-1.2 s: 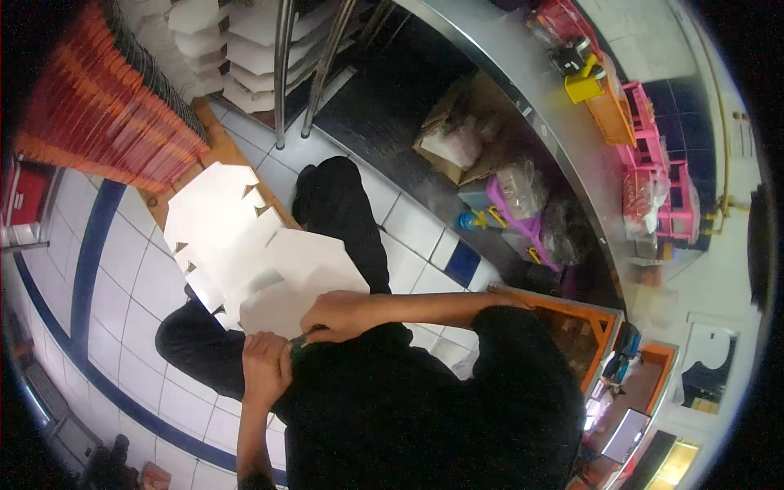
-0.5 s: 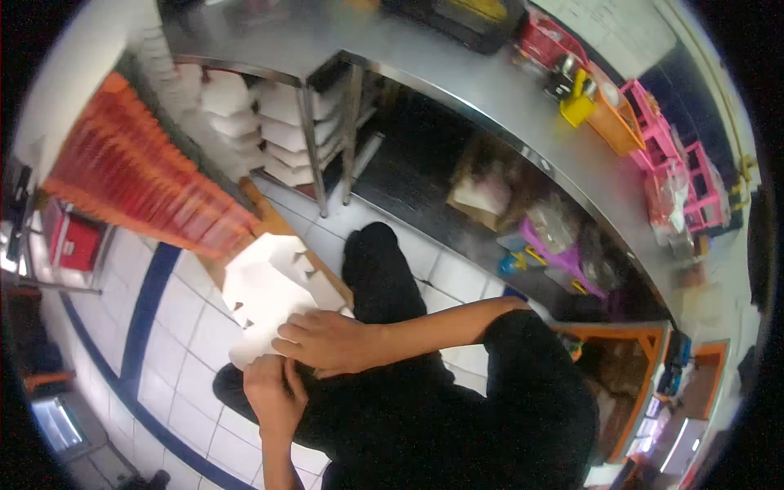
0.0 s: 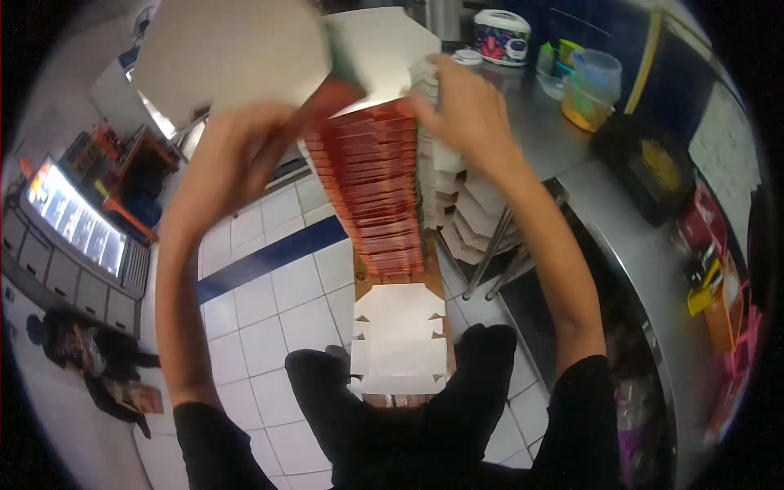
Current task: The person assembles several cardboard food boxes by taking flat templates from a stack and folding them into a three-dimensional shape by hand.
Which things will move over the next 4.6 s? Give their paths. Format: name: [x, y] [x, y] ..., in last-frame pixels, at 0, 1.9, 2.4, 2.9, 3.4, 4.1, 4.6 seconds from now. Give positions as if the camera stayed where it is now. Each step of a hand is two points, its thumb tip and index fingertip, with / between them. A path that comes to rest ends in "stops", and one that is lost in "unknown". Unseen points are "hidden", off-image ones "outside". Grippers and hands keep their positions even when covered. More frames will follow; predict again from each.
red and white cardboard food box: [399, 337] [399, 337] [396, 341] [402, 336] [397, 336] [409, 354] [406, 346]
left hand: [295, 148]/[301, 131] [295, 142]/[278, 111] [347, 380]/[341, 369] [372, 392]/[367, 391] [368, 369]/[367, 375] [375, 369]/[372, 367] [368, 352]/[365, 355]
right hand: [404, 103]/[429, 76] [408, 152]/[419, 140] [356, 355]/[378, 346] [386, 348]/[387, 358] [372, 367]/[373, 365] [376, 366]/[374, 354] [371, 374]/[369, 358]

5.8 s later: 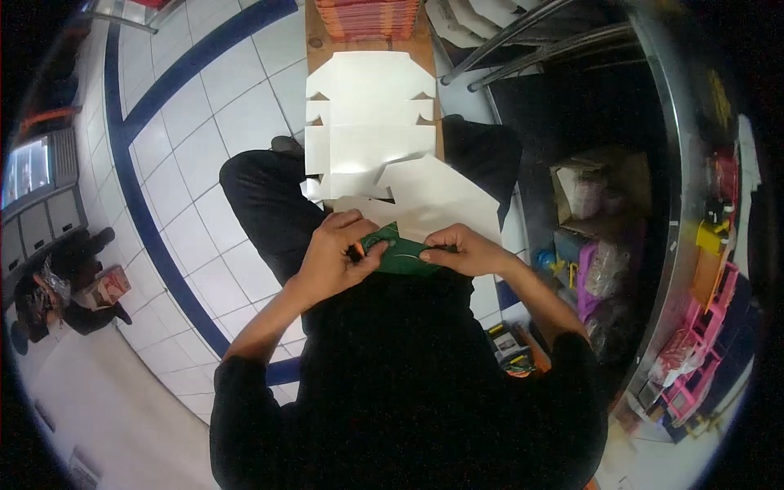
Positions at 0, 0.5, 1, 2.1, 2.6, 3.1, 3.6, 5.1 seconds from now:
red and white cardboard food box: [423, 212] [419, 211] [402, 176] hidden hidden hidden hidden hidden
right hand: [422, 259]/[422, 264] [419, 260]/[419, 255] [417, 236]/[422, 228] unknown

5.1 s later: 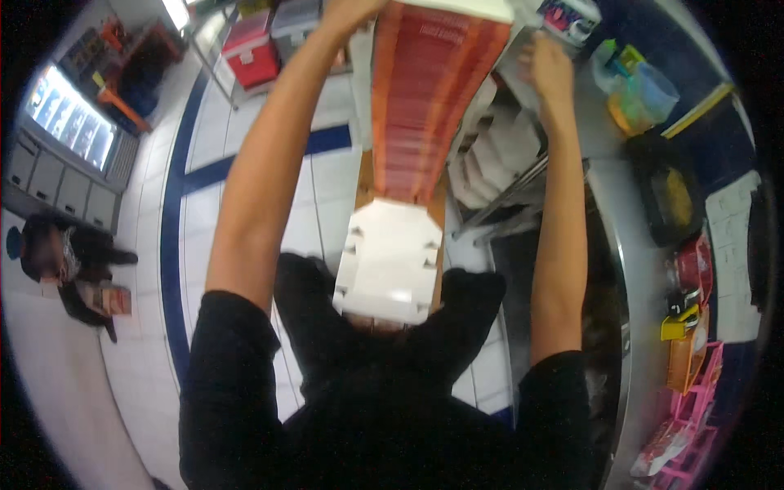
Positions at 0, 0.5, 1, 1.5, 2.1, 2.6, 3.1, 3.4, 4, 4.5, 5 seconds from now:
red and white cardboard food box: [390, 261] [396, 266] [396, 263] [398, 262] [400, 268] [404, 273] [411, 289] [426, 330] [420, 338] [413, 336] [404, 273]
left hand: outside [334, 266]/[334, 263] [351, 308]/[343, 301] [366, 285]/[361, 290] [378, 261]/[371, 263] [378, 288]/[373, 283] [373, 272]/[380, 276] [380, 339]/[394, 332] [386, 349]/[387, 342] [379, 346]/[378, 344] [399, 304]/[394, 301]
right hand: [537, 45]/[529, 53] [347, 271]/[376, 261] [380, 270]/[376, 278] [371, 283]/[372, 288] [375, 294]/[374, 290] [381, 290]/[380, 283] [419, 343]/[411, 318] [422, 366]/[424, 363] [408, 364]/[410, 369] [421, 363]/[426, 361] [411, 321]/[414, 290]

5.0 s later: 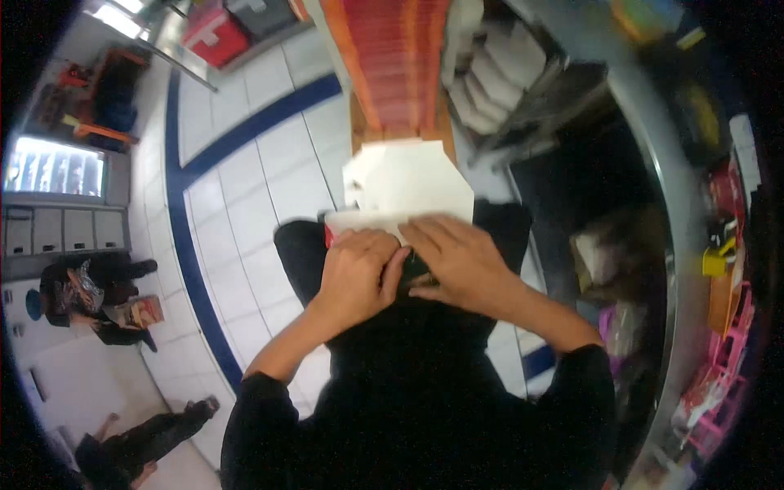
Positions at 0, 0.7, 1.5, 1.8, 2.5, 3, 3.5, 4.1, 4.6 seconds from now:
red and white cardboard food box: [402, 214] hidden hidden hidden hidden hidden outside outside hidden
right hand: [420, 273]/[415, 235] outside outside outside outside unknown

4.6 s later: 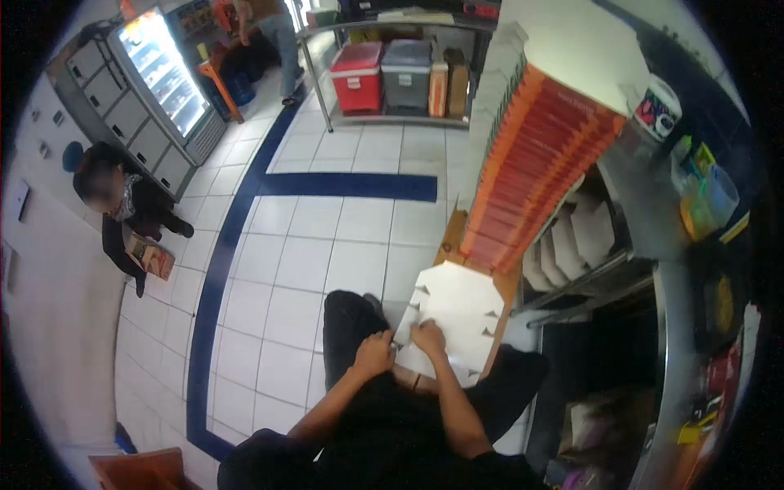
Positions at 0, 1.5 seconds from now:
left hand: [396, 346]/[391, 335] [435, 324]/[430, 324]
right hand: [409, 326]/[423, 327] [427, 345]/[424, 342]

